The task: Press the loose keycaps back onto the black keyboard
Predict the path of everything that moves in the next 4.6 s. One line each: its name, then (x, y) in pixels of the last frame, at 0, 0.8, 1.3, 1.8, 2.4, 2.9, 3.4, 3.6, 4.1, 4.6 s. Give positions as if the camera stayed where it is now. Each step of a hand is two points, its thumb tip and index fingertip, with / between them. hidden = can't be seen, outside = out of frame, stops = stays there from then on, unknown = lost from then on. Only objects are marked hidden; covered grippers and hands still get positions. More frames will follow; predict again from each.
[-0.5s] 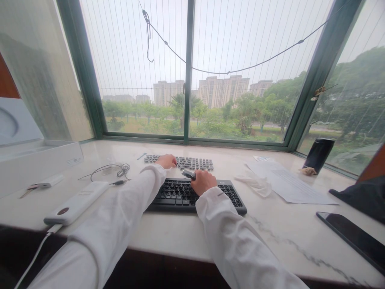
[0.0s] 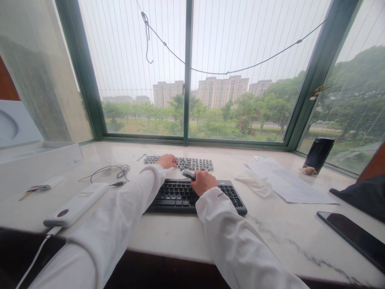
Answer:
dark grey keycap puller: (189, 175) (190, 174) (193, 169) (210, 169) (196, 173) (189, 169) (190, 171) (190, 171) (189, 172) (186, 172)
left hand: (177, 167)/(177, 164) (178, 165)/(180, 164) (182, 163)/(182, 163) (176, 200)/(176, 197) (174, 200)/(178, 198) stops
right hand: (194, 180)/(195, 180) (194, 179)/(195, 179) (195, 171)/(196, 175) (197, 163)/(205, 177) (185, 169)/(193, 181) (179, 169)/(186, 179) (179, 170)/(186, 180) (179, 170)/(187, 179) (179, 170)/(185, 181) (178, 169)/(182, 179)

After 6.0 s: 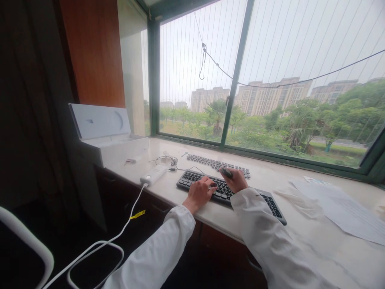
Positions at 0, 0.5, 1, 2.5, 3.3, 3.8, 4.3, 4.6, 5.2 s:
dark grey keycap puller: (227, 173) (218, 176) (221, 175) (217, 177) (220, 179) (219, 178) stops
small dark keycap: (212, 185) (208, 182) (207, 182) (207, 183) (208, 162) hidden hidden hidden hidden
left hand: (216, 188)/(214, 185) (213, 183)/(211, 178) (212, 182)/(210, 180) (212, 185)/(210, 181) (209, 165)/(209, 163) (210, 166)/(211, 164) (210, 166)/(211, 164) (210, 166)/(211, 164) (214, 166)/(213, 165)
right hand: (219, 172)/(225, 180) (212, 178)/(221, 186) (218, 178)/(220, 183) (211, 182)/(213, 186) (224, 184)/(225, 183) stops

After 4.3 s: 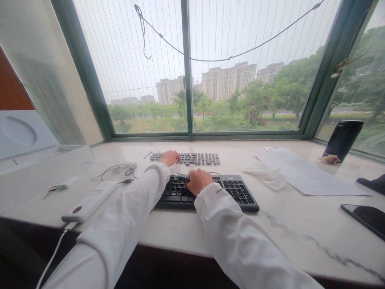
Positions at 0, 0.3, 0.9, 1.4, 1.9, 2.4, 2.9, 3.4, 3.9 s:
dark grey keycap puller: (184, 177) (185, 177) (183, 176) (183, 176) (184, 174) (196, 161) (188, 167) (185, 164) (178, 175)
left hand: (177, 162)/(179, 160) (177, 162)/(179, 160) (181, 162)/(181, 160) (181, 162)/(180, 160) (177, 157)/(177, 157) (177, 199)/(178, 192) (178, 200)/(179, 194) (176, 200)/(177, 194) (173, 198)/(176, 195)
right hand: (189, 182)/(191, 180) (189, 181)/(191, 180) (189, 181)/(191, 181) (189, 181)/(191, 181) (189, 177)/(191, 178) (186, 157)/(190, 171) (179, 163)/(183, 177) (176, 163)/(182, 175) (164, 175)/(175, 186)

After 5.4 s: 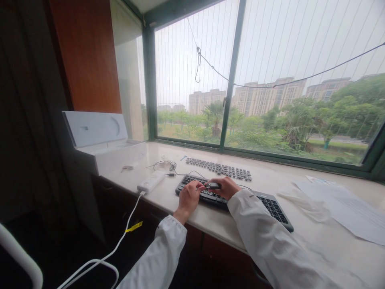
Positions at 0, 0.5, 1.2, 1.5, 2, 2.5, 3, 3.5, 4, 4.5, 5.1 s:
dark grey keycap puller: (214, 185) (214, 183) (215, 182) (214, 183) (216, 182) (224, 179) (222, 181) stops
small dark keycap: (201, 188) (199, 187) (204, 191) (204, 191) (207, 193) (206, 176) (207, 165) hidden hidden hidden hidden
left hand: (204, 186)/(203, 188) (206, 187)/(205, 184) (210, 192)/(209, 190) (208, 190)/(207, 191) (213, 196)/(209, 191) (209, 177)/(207, 174) (207, 168)/(207, 166) stops
right hand: (209, 190)/(209, 186) (208, 188)/(210, 186) (208, 189)/(210, 189) (210, 191)/(208, 189) (213, 188)/(217, 189) (228, 185)/(229, 185) (227, 187)/(228, 184) stops

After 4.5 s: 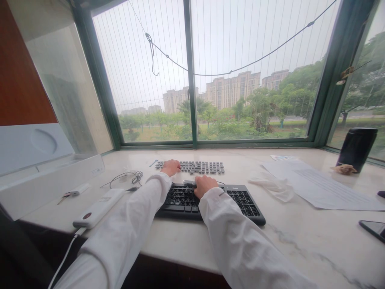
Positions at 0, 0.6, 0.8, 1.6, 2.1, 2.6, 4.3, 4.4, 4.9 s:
dark grey keycap puller: (191, 184) (191, 183) (191, 184) (196, 170) (187, 173) (184, 177) (176, 176) (175, 176) (171, 184)
left hand: (180, 170)/(180, 169) (180, 170)/(180, 169) (180, 170)/(180, 169) (182, 181)/(183, 181) (174, 209)/(175, 197) (175, 210)/(176, 202) (173, 209)/(174, 201) (171, 208)/(174, 201) (171, 207)/(175, 205)
right hand: (197, 189)/(197, 185) (197, 189)/(197, 185) (197, 189)/(197, 186) (190, 170)/(195, 180) (175, 171)/(183, 183) (173, 174)/(181, 186) (165, 177)/(174, 187) (165, 177)/(174, 187) (161, 185)/(172, 194)

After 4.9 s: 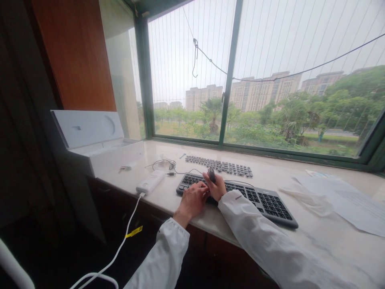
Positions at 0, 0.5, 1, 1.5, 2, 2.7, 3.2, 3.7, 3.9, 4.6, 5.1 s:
dark grey keycap puller: (211, 175) (213, 177) (218, 172) (219, 181) (217, 183) (218, 181) (218, 182) (217, 180) (216, 182) stops
small dark keycap: hidden hidden hidden hidden hidden (206, 192) (206, 192) (206, 192) (201, 181) (204, 162) (204, 163)
left hand: (209, 193)/(211, 193) (210, 194)/(211, 193) (211, 194)/(211, 191) (210, 192)/(208, 192) (210, 192)/(209, 188) (213, 194)/(210, 190) (213, 194)/(207, 191) (212, 193)/(211, 189) (206, 181)/(204, 178) (205, 165)/(205, 163) (205, 166)/(205, 164)
right hand: (204, 174)/(211, 183) (206, 175)/(211, 185) (215, 174)/(215, 176) (217, 189)/(218, 185) (216, 190)/(220, 192) (213, 189)/(218, 193) (213, 189)/(216, 194) (212, 188)/(216, 191) (214, 187)/(217, 189) (218, 188)/(219, 186) (218, 189)/(218, 187)

